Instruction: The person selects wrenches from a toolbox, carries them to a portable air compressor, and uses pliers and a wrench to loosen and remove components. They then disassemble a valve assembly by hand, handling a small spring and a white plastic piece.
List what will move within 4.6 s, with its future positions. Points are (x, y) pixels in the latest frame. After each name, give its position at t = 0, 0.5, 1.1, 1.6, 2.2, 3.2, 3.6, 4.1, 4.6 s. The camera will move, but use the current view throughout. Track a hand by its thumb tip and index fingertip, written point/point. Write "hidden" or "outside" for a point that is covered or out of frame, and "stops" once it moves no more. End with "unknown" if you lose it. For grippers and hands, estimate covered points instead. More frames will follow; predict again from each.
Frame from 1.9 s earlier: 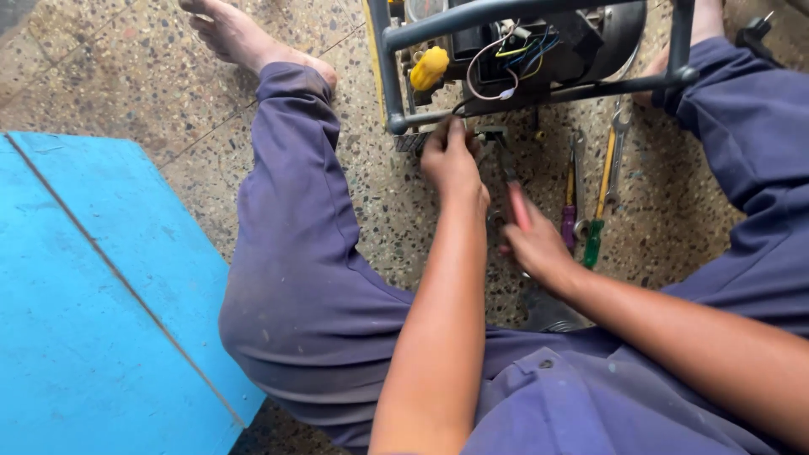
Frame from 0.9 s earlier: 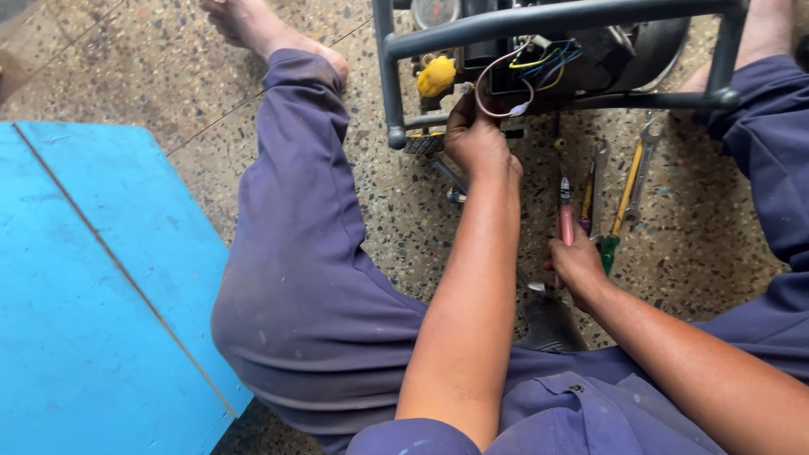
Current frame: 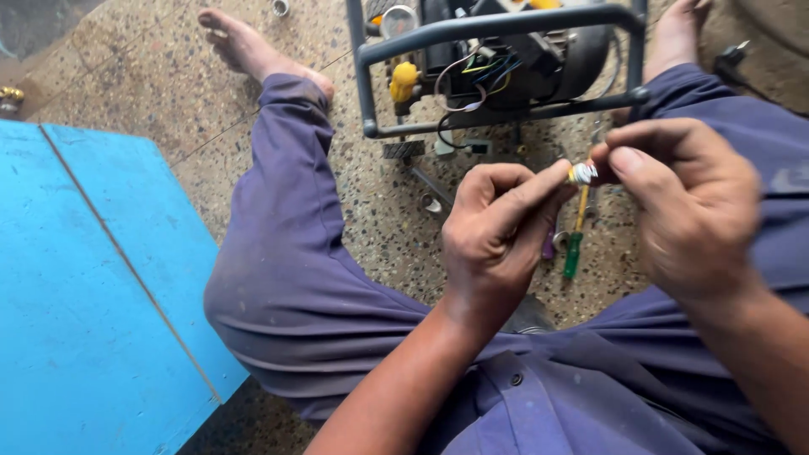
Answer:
brass and white plastic valve piece: (576, 174) (653, 199) (657, 202) (660, 203) hidden (621, 214) (619, 214) (630, 216) hidden
small metal spring: (590, 172) (669, 198) (665, 199) (669, 203) hidden (708, 191) (672, 198) (654, 203) hidden
left hand: (561, 196)/(560, 165) (623, 228)/(647, 184) (654, 221)/(657, 196) (653, 221)/(674, 195) (639, 244)/(668, 210) (622, 234)/(623, 201) (621, 233)/(628, 220) (632, 235)/(642, 215) (646, 216)/(657, 186)
right hand: (625, 157)/(618, 145) (690, 207)/(680, 187) (690, 216)/(691, 191) (683, 211)/(670, 181) (660, 233)/(644, 214) (732, 186)/(704, 168) (691, 207)/(663, 179) (678, 212)/(648, 192) (706, 203)/(672, 185)

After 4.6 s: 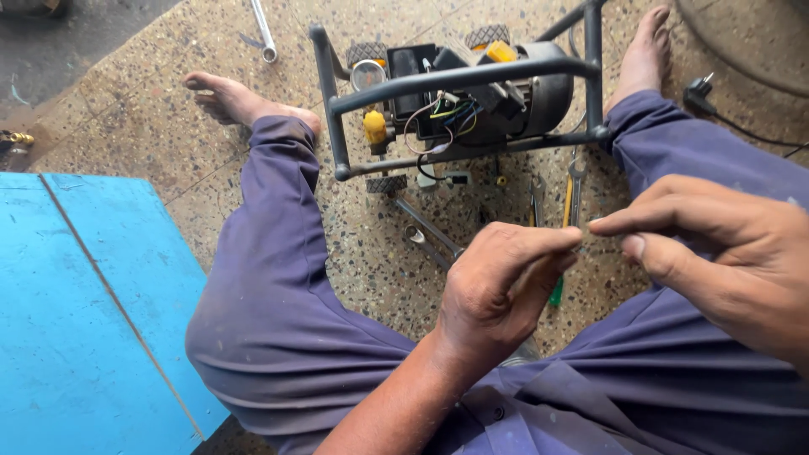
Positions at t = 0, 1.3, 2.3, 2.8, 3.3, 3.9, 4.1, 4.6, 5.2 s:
brass and white plastic valve piece: hidden hidden (552, 243) (552, 244) (559, 242) (573, 242) (578, 242) (559, 220) (568, 233)
left hand: (569, 262)/(571, 238) (556, 269)/(565, 240) (560, 262)/(557, 243) (563, 260)/(542, 239) (556, 255)/(553, 225) (573, 258)/(566, 238) (583, 258)/(573, 227) (562, 235)/(553, 205) (569, 247)/(564, 216)
right hand: (632, 248)/(604, 231) (631, 221)/(616, 201) (683, 156)/(676, 136) (686, 155)/(698, 138) (684, 165)/(681, 144) (657, 183)/(642, 153) (613, 234)/(582, 207) (606, 242)/(574, 211) (612, 237)/(590, 231)

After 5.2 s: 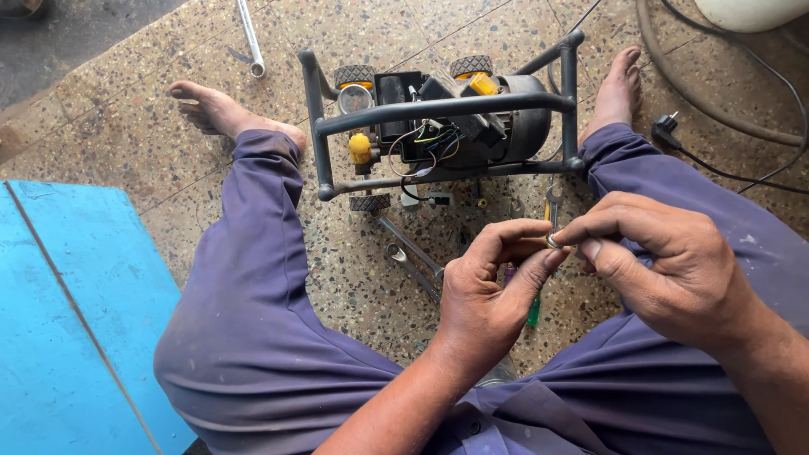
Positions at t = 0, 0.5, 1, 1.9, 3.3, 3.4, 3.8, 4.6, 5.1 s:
brass and white plastic valve piece: (554, 241) (534, 240) (536, 250) (533, 242) (545, 244) (546, 244) (547, 241) (551, 237) (554, 238)
small metal spring: hidden (587, 217) (583, 219) (575, 221) hidden hidden hidden (574, 231) (582, 237)
left hand: (555, 254)/(549, 225) (545, 253)/(532, 235) (554, 263)/(535, 250) (544, 256)/(541, 234) (549, 258)/(553, 228) (545, 253)/(551, 221) (547, 259)/(541, 241) (549, 253)/(541, 237) (542, 250)/(553, 232)
right hand: (593, 246)/(573, 240) (598, 231)/(575, 202) (584, 237)/(574, 217) (577, 237)/(571, 208) (576, 242)/(567, 218) (578, 242)/(568, 220) (582, 237)/(567, 217) (585, 249)/(581, 224) (592, 249)/(589, 226)

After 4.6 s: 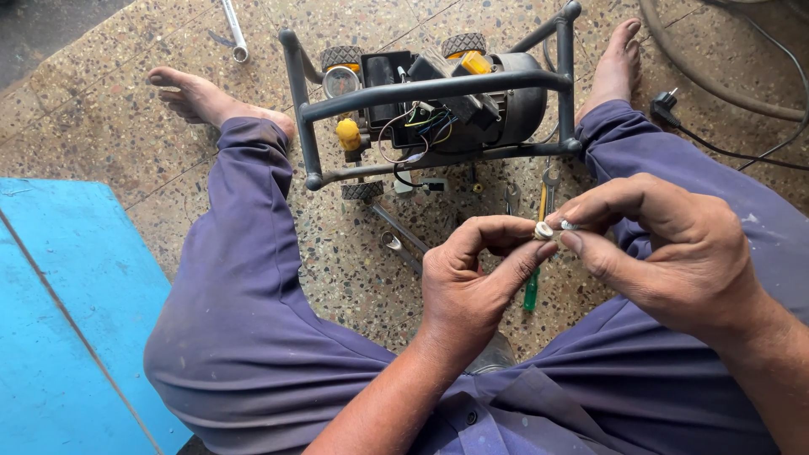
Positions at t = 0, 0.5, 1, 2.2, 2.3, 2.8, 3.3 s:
brass and white plastic valve piece: (544, 231) (546, 232) (544, 227) (561, 236) (568, 241) (670, 454) hidden
small metal spring: (566, 225) (574, 231) (587, 241) (609, 178) (610, 180) (613, 207) (595, 207)
left hand: (542, 248)/(534, 231) (534, 245)/(545, 226) (536, 240)/(549, 211) (565, 261)/(547, 234) (567, 266)/(549, 234) (580, 443)/(618, 433) (568, 448)/(585, 423)
right hand: (577, 243)/(573, 218) (585, 243)/(581, 220) (596, 249)/(597, 228) (631, 191)/(618, 177) (634, 192)/(622, 178) (631, 223)/(620, 199) (614, 216)/(601, 202)

